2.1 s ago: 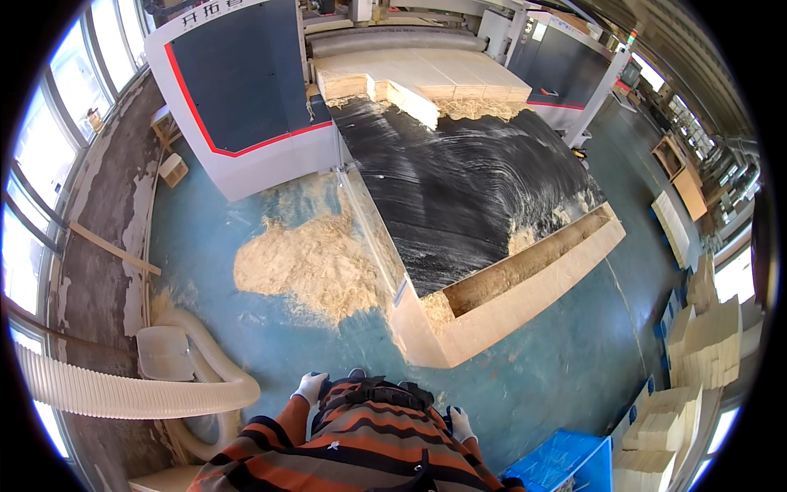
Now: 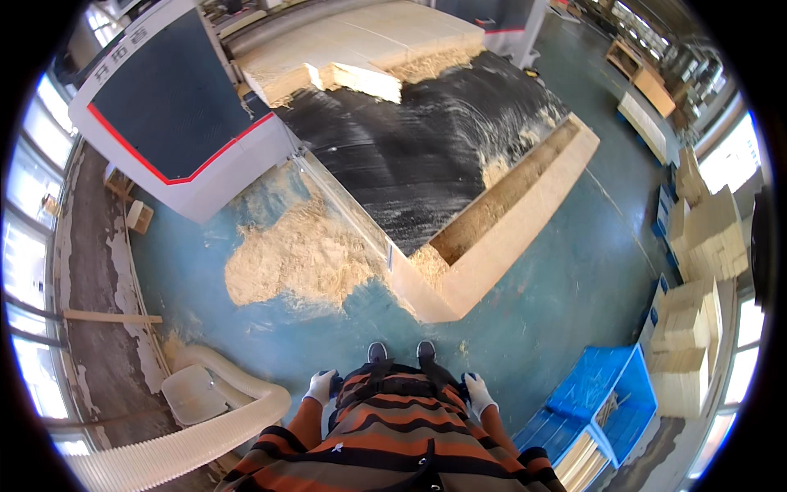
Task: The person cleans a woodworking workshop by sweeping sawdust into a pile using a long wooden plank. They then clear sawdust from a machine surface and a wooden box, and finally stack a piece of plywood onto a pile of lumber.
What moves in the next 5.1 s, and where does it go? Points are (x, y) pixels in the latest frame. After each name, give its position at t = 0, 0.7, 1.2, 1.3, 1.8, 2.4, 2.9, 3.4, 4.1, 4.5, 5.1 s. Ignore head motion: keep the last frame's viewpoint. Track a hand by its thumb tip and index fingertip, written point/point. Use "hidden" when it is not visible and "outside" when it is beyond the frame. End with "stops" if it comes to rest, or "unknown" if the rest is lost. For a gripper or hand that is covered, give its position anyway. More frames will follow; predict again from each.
bunch of stringy wood shavings: (421, 69) (421, 69) (421, 69) (421, 69) (421, 69) (421, 69) (421, 69) (421, 69) (421, 69) (432, 79) (431, 81)
left hand: (337, 384)/(339, 380) (385, 345)/(384, 348) (453, 356)/(449, 355) (472, 338)/(468, 339) (558, 271)/(554, 275) (546, 304)/(544, 307) (564, 277)/(564, 281) (586, 185)/(583, 187) (469, 95)/(445, 82) (416, 79)/(406, 66) (421, 78)/(409, 76)
right hand: (465, 375)/(464, 375) (518, 384)/(511, 386) (535, 409)/(528, 410) (519, 419)/(522, 412) (597, 368)/(589, 368) (618, 293)/(614, 296) (618, 260)/(613, 264) (632, 260)/(629, 261) (627, 207)/(624, 212) (627, 189)/(625, 196) (612, 166)/(610, 174)

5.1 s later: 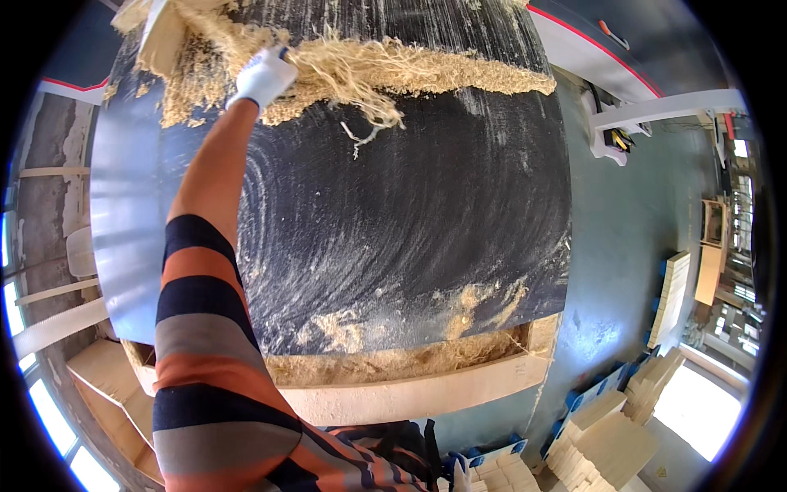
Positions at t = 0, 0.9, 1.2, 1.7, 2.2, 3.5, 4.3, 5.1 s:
bunch of stringy wood shavings: (326, 71) (233, 223) (213, 218) (189, 263) (246, 211) (87, 390) (133, 428) (133, 428)
left hand: (282, 67)/(281, 49) (177, 270)/(187, 242) (200, 280)/(198, 288) (181, 316)/(182, 315) (227, 282)/(193, 247) (111, 448)/(109, 443) (133, 460)/(134, 464) (154, 416)/(153, 413)
right hand: (458, 459)/(451, 454) (460, 443)/(454, 438) (450, 442)/(444, 437) (461, 428)/(456, 424) (440, 443)/(436, 438) (367, 467)/(366, 463) (209, 461)/(215, 454) (254, 468)/(258, 462)

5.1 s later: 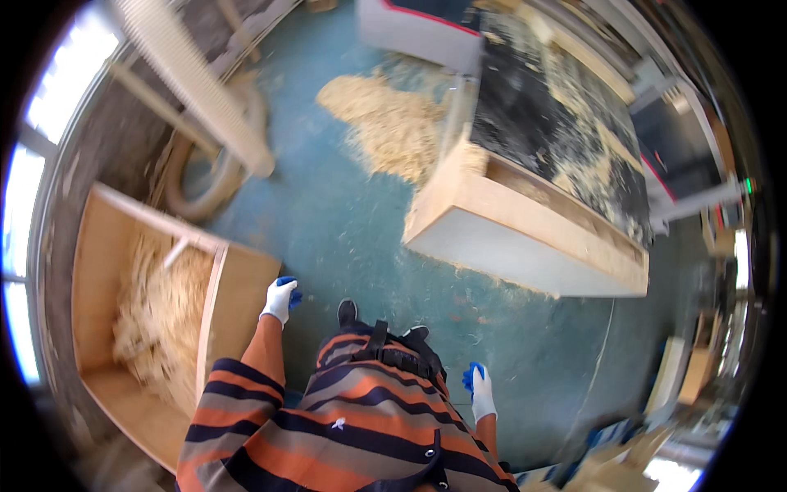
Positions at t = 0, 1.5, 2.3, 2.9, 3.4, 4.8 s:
left hand: (296, 282)/(294, 279) (600, 355)/(595, 354) (596, 358)/(594, 359) (642, 373)/(640, 372) (630, 373)/(626, 372) (653, 388)/(650, 388)
right hand: (474, 364)/(471, 362) (552, 444)/(549, 440) (583, 440)/(575, 440) (605, 437)/(597, 436) (613, 436)/(604, 436) (636, 440)/(630, 440)

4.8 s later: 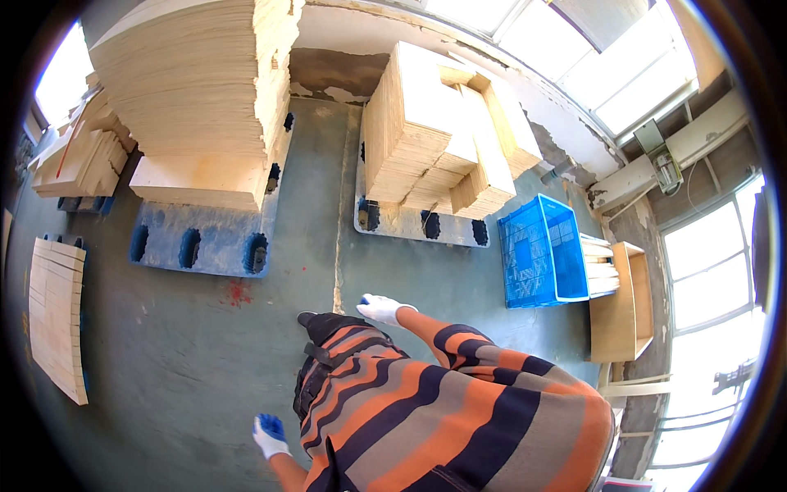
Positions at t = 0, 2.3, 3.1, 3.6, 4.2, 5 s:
L-shaped plywood panel: (424, 89) (424, 89) (413, 77) (415, 77) (418, 74) (419, 80)
left hand: (256, 417)/(263, 415) (368, 48)/(364, 54) (402, 50)/(398, 52) (398, 52)/(395, 53) (407, 55)/(409, 53) (425, 123)/(431, 132)
right hand: (361, 310)/(367, 309) (410, 142)/(417, 164) (415, 151)/(404, 175) (413, 153)/(398, 175) (412, 152)/(398, 166) (313, 171)/(301, 180)

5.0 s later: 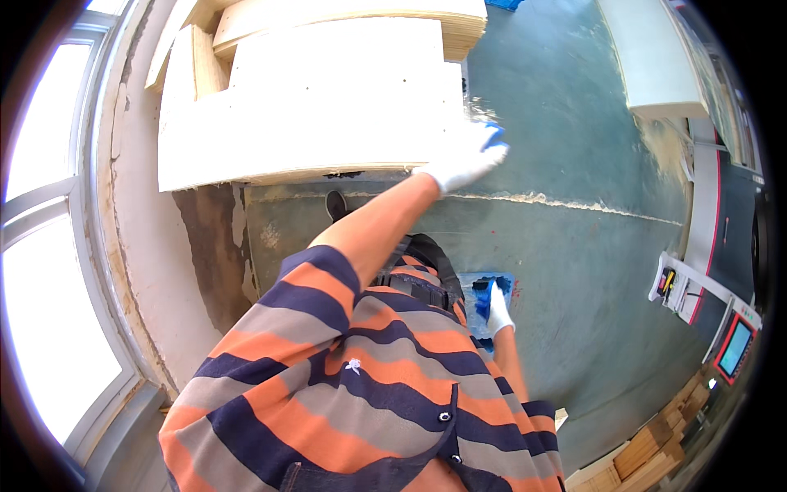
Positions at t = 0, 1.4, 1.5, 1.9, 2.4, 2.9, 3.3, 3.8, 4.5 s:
left hand: (498, 148)/(489, 128) (468, 151)/(470, 152) (462, 142)/(459, 144) (552, 181)/(548, 185) (591, 205)/(589, 204) (646, 227)/(643, 225) (632, 213)/(630, 213) (660, 242)/(658, 242) (677, 281)/(674, 279)
right hand: (493, 280)/(487, 285) (443, 330)/(429, 327) (443, 325)/(429, 324) (571, 334)/(558, 332) (538, 325)/(529, 318) (560, 314)/(550, 316) (610, 318)/(599, 318) (646, 324)/(638, 323) (642, 342)/(637, 340)

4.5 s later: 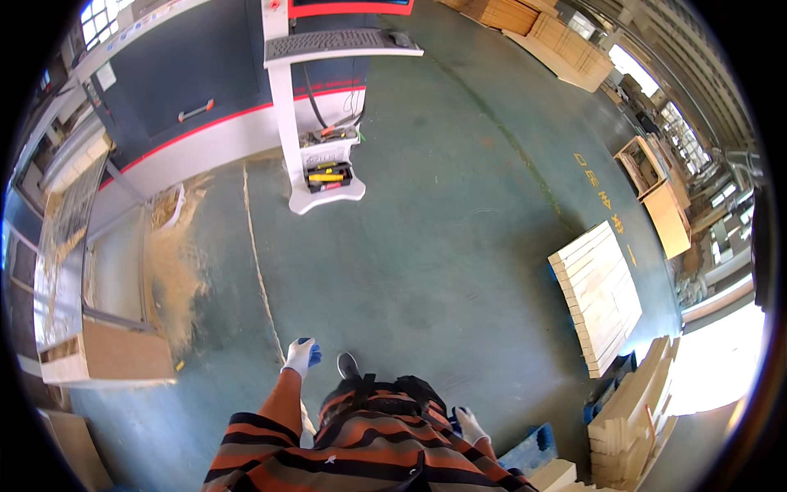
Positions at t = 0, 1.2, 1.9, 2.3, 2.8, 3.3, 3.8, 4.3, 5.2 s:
left hand: (313, 339)/(314, 341) (329, 252)/(333, 255) (351, 145)/(351, 149) (342, 169)/(342, 173) (346, 161)/(346, 165) stops
right hand: (455, 410)/(453, 410) (453, 224)/(452, 231) (464, 201)/(460, 209) (458, 193)/(456, 201) (459, 178)/(457, 187) (456, 193)/(457, 195) (455, 177)/(453, 185) (454, 184)/(451, 192) (450, 190)/(447, 198)

